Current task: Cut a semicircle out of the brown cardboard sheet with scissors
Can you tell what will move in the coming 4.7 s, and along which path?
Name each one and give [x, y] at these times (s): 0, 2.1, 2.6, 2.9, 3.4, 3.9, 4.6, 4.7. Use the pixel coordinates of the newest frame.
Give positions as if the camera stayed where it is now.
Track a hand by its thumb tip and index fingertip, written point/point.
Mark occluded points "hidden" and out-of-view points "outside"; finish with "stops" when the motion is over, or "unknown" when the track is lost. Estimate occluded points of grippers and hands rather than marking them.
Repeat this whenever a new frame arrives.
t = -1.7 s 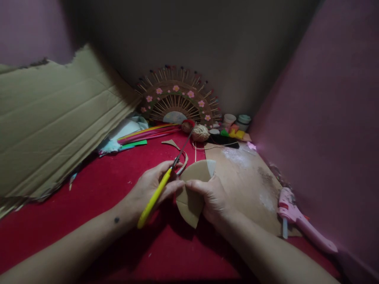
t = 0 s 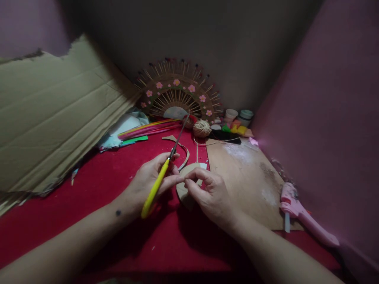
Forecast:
scissors with yellow and red handles: [169, 159] [170, 149] [181, 146] [189, 144] [205, 141] [193, 145] [192, 151] [192, 151]
brown cardboard semicircle: [188, 185] [233, 194] [232, 188] [225, 189] [230, 168] [220, 167] [223, 168] [223, 168]
left hand: [186, 175]/[180, 163] [167, 164]/[171, 153] unknown
right hand: [188, 179]/[184, 187] [239, 172]/[236, 170] [228, 174]/[227, 172] [234, 178]/[234, 169] [233, 162]/[236, 150] [218, 169]/[216, 158] [216, 173]/[207, 163] [218, 172]/[208, 163]

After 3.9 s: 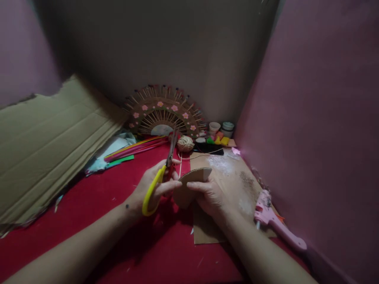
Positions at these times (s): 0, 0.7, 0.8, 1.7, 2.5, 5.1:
scissors with yellow and red handles: [166, 166] [166, 172] [165, 172] [173, 184] [173, 188] hidden
brown cardboard semicircle: [191, 185] [193, 186] [193, 186] [201, 185] [201, 188] [195, 195]
left hand: [183, 182]/[180, 164] [183, 185]/[180, 167] [183, 186]/[180, 167] [172, 187]/[182, 178] [173, 192]/[175, 192] unknown
right hand: [188, 187]/[187, 177] [185, 192]/[179, 183] [186, 191]/[179, 182] [198, 176]/[199, 169] [197, 181]/[197, 172] [188, 193]/[188, 186]

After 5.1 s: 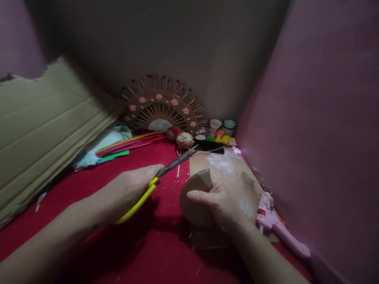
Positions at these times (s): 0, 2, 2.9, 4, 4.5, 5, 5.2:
scissors with yellow and red handles: hidden [161, 174] [166, 184] [163, 187] [163, 183] [164, 180] [164, 178]
right hand: [188, 195]/[188, 186] [197, 187]/[195, 181] [211, 171]/[200, 171] [196, 183]/[188, 177] [195, 186]/[185, 179] [195, 187]/[186, 179] [198, 180]/[191, 175]

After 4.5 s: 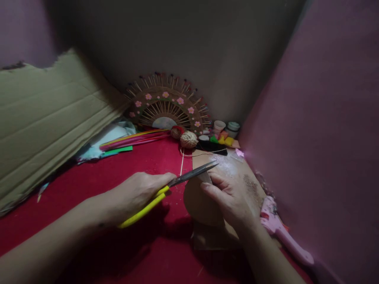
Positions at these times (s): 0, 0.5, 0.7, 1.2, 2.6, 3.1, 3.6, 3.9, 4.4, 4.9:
scissors with yellow and red handles: [168, 180] [168, 177] [168, 175] [163, 170] [175, 185] [177, 187] [176, 187] [175, 187] [169, 178] [174, 187]
brown cardboard semicircle: [200, 199] [200, 199] [202, 198] [191, 193] [209, 179] [209, 180] [209, 180] [209, 180] [209, 182] [207, 184]
right hand: [202, 184]/[192, 177] [201, 186]/[192, 177] [205, 179]/[198, 173] [194, 191]/[193, 175] [208, 178]/[213, 159] [209, 176]/[215, 163] [208, 177]/[212, 160] [209, 177]/[212, 163] [208, 177]/[211, 161] [207, 180]/[211, 162]

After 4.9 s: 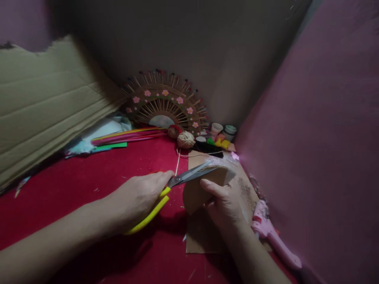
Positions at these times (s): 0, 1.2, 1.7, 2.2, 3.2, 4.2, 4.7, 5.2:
scissors with yellow and red handles: [169, 187] hidden hidden [165, 171] [164, 175] [160, 170] [162, 168] [173, 188]
brown cardboard semicircle: [203, 185] [202, 187] [201, 188] [202, 185] [204, 188] [185, 201] [198, 182] [209, 174]
right hand: [203, 181]/[208, 164] [200, 183]/[206, 163] [198, 185]/[205, 165] [205, 177]/[207, 166] [206, 194]/[201, 186] [183, 207]/[179, 202] [199, 180]/[198, 176] [212, 170]/[214, 164]

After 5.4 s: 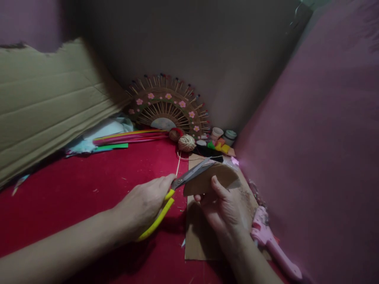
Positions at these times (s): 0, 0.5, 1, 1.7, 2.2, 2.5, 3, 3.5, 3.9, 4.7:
scissors with yellow and red handles: [173, 190] [172, 190] [171, 190] [169, 191] [166, 181] [164, 173] [164, 175] [160, 185] [155, 169] [160, 171]
brown cardboard semicircle: [210, 178] [210, 179] [212, 178] [211, 179] [210, 177] [206, 178] [194, 183] [201, 185] [198, 185] [196, 188]
right hand: [211, 175]/[214, 168] [210, 175]/[212, 169] [213, 173]/[216, 170] [211, 175]/[214, 170] [211, 174]/[214, 170] [207, 178]/[211, 173] [194, 184]/[193, 180] [202, 187]/[206, 177] [203, 178]/[205, 170] [198, 183]/[200, 171]

